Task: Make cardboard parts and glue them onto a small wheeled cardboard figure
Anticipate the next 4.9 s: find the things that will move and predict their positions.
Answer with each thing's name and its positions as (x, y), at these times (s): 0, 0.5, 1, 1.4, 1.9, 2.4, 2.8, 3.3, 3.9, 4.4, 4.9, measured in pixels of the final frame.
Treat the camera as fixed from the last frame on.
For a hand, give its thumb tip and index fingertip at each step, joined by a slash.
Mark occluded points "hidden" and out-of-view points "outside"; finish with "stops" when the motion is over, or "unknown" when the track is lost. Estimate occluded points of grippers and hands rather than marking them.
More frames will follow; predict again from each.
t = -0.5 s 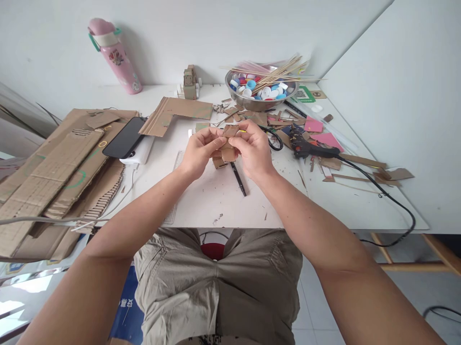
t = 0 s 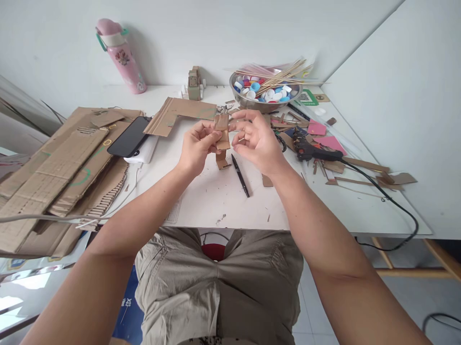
short folded cardboard strip: (222, 161) (222, 161) (222, 161) (222, 161) (236, 147) hidden hidden hidden hidden hidden hidden
long folded cardboard strip: (223, 132) (228, 133) (229, 136) (225, 142) (222, 147) (225, 156) (221, 157) (221, 153) (221, 153) (229, 141) (230, 136)
black marker pen: (240, 175) (240, 175) (240, 175) (240, 175) (242, 176) (246, 186) stops
left hand: (225, 132)/(211, 132) (231, 138)/(214, 139) (231, 132)/(220, 132) (226, 134)/(220, 123) (225, 144)/(218, 132) (219, 159)/(216, 150) (218, 161)/(215, 152) (218, 161)/(220, 154) (219, 163)/(217, 157) (231, 144)/(218, 139) (236, 141)/(222, 145)
right hand: (217, 145)/(223, 124) (213, 148)/(222, 121) (222, 148)/(223, 127) (219, 150)/(219, 133) (235, 155)/(234, 158) (223, 162)/(219, 151) (221, 157)/(215, 148) (220, 158)/(213, 147) (222, 157)/(215, 156) (223, 147)/(224, 122) (223, 142)/(224, 129)

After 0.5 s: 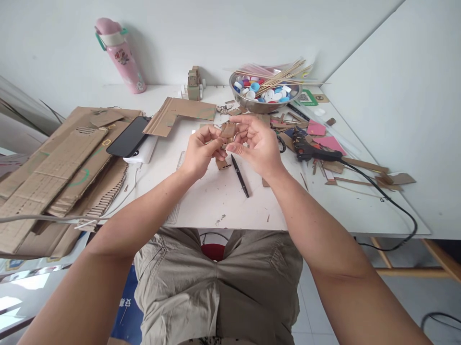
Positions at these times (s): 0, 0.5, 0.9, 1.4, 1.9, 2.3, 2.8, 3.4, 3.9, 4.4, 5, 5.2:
short folded cardboard strip: (222, 163) (222, 163) (222, 163) (236, 147) hidden hidden hidden hidden hidden hidden hidden hidden
long folded cardboard strip: (228, 133) (229, 136) (225, 142) (221, 147) (224, 157) (221, 157) (221, 154) (221, 153) (229, 142) (230, 136) stops
black marker pen: (240, 176) (240, 176) (240, 176) (241, 177) (246, 186) stops
left hand: (231, 139)/(214, 139) (231, 133)/(220, 132) (226, 135)/(220, 123) (224, 144)/(218, 132) (219, 159)/(215, 150) (217, 161)/(215, 152) (218, 162)/(219, 154) (218, 163)/(216, 157) (231, 145)/(217, 139) (236, 141)/(222, 145) (235, 141)/(222, 141) (238, 142)/(220, 145)
right hand: (213, 148)/(222, 121) (221, 148)/(223, 127) (219, 150)/(219, 133) (234, 156)/(234, 158) (222, 162)/(218, 151) (221, 157)/(215, 148) (220, 158)/(213, 147) (221, 158)/(215, 156) (223, 147)/(224, 122) (222, 142)/(223, 129) (221, 139)/(226, 127) (222, 140)/(226, 127)

